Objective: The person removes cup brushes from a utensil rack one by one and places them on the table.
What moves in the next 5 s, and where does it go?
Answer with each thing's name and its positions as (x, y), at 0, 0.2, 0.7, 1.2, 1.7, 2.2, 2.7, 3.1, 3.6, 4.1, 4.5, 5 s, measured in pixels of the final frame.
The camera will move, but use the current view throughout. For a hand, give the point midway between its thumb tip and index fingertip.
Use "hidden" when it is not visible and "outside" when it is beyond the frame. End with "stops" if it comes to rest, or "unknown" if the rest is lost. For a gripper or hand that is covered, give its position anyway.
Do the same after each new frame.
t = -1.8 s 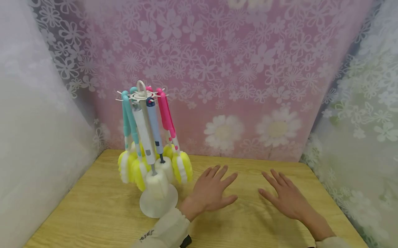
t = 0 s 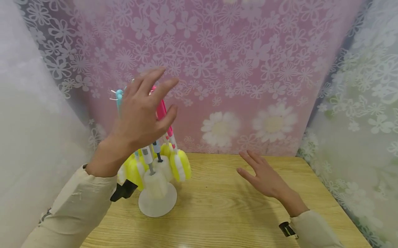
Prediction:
pink-handled yellow sponge brush: (172, 139) (172, 139) (172, 139) (172, 139) (172, 139) (172, 139) (172, 139) (172, 139) (172, 138) (173, 138) (182, 136) (205, 144)
left hand: (181, 94) (165, 84) (155, 87) (157, 95) stops

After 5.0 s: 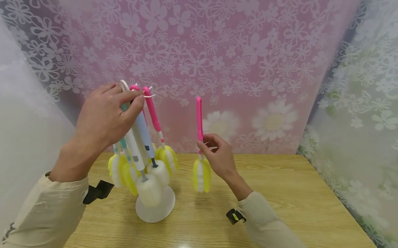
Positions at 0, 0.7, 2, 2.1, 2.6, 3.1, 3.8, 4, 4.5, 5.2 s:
pink-handled yellow sponge brush: (201, 147) (211, 174) (202, 200) (202, 200) (201, 201) stops
left hand: (146, 96) (146, 98) (146, 98) (146, 98) (144, 97) (143, 101) (136, 99) (132, 100) (133, 100) (139, 102)
right hand: (202, 141) (213, 161) (205, 187) (205, 187) (204, 187) (205, 183) (206, 165) (205, 164) (200, 161) (167, 146)

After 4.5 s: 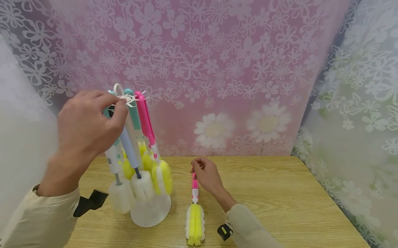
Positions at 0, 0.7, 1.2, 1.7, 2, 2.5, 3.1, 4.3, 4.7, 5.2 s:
pink-handled yellow sponge brush: (154, 148) (154, 148) (151, 151) (152, 151) (156, 149) (179, 145) (212, 158) (212, 203) stops
right hand: (196, 163) (161, 149) (155, 148) (154, 150) (159, 148) (183, 141) (216, 149) (215, 190) stops

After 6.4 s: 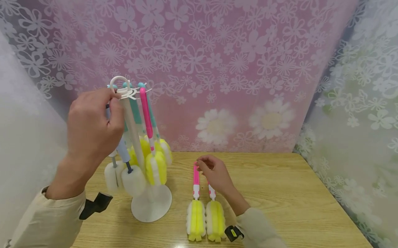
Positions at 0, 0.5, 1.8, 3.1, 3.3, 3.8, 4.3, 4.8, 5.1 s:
pink-handled yellow sponge brush: (152, 142) (152, 142) (150, 144) (221, 140) (236, 153) (239, 190) (231, 199) (228, 198) (227, 189)
left hand: (122, 100) (131, 102) (131, 100) (133, 98) (134, 97) (134, 98) (135, 97) (133, 99) (131, 99)
right hand: (202, 162) (174, 151) (151, 147) (218, 140) (234, 150) (239, 183) (233, 193) (234, 188) (234, 177)

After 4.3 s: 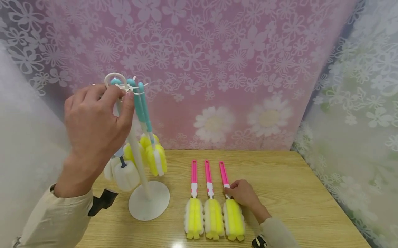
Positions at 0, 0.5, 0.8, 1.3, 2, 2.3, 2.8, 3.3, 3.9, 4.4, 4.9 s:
teal-handled yellow sponge brush: (151, 136) (151, 136) (151, 136) (151, 136) (151, 136) (151, 136) (148, 140) (158, 138) (230, 143) (255, 162) (253, 186)
left hand: (131, 95) (129, 97) (127, 97) (126, 96) (122, 96) (125, 96) (132, 99) (132, 96) (129, 96) (127, 98) (126, 100)
right hand: (231, 191) (232, 186) (232, 175) (199, 155) (172, 145) (161, 139) (151, 138) (162, 138) (235, 137) (259, 154) (254, 174)

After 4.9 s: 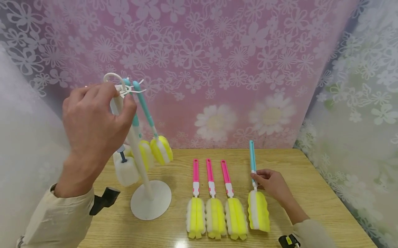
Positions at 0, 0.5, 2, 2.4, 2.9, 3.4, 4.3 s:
teal-handled yellow sponge brush: (255, 186) (253, 196) (250, 200) stops
left hand: (124, 100) (126, 100) (124, 97) (120, 97) (113, 102) (111, 103) (126, 104)
right hand: (256, 173) (254, 184) (250, 188) (253, 181) (252, 170) (243, 166) (218, 152)

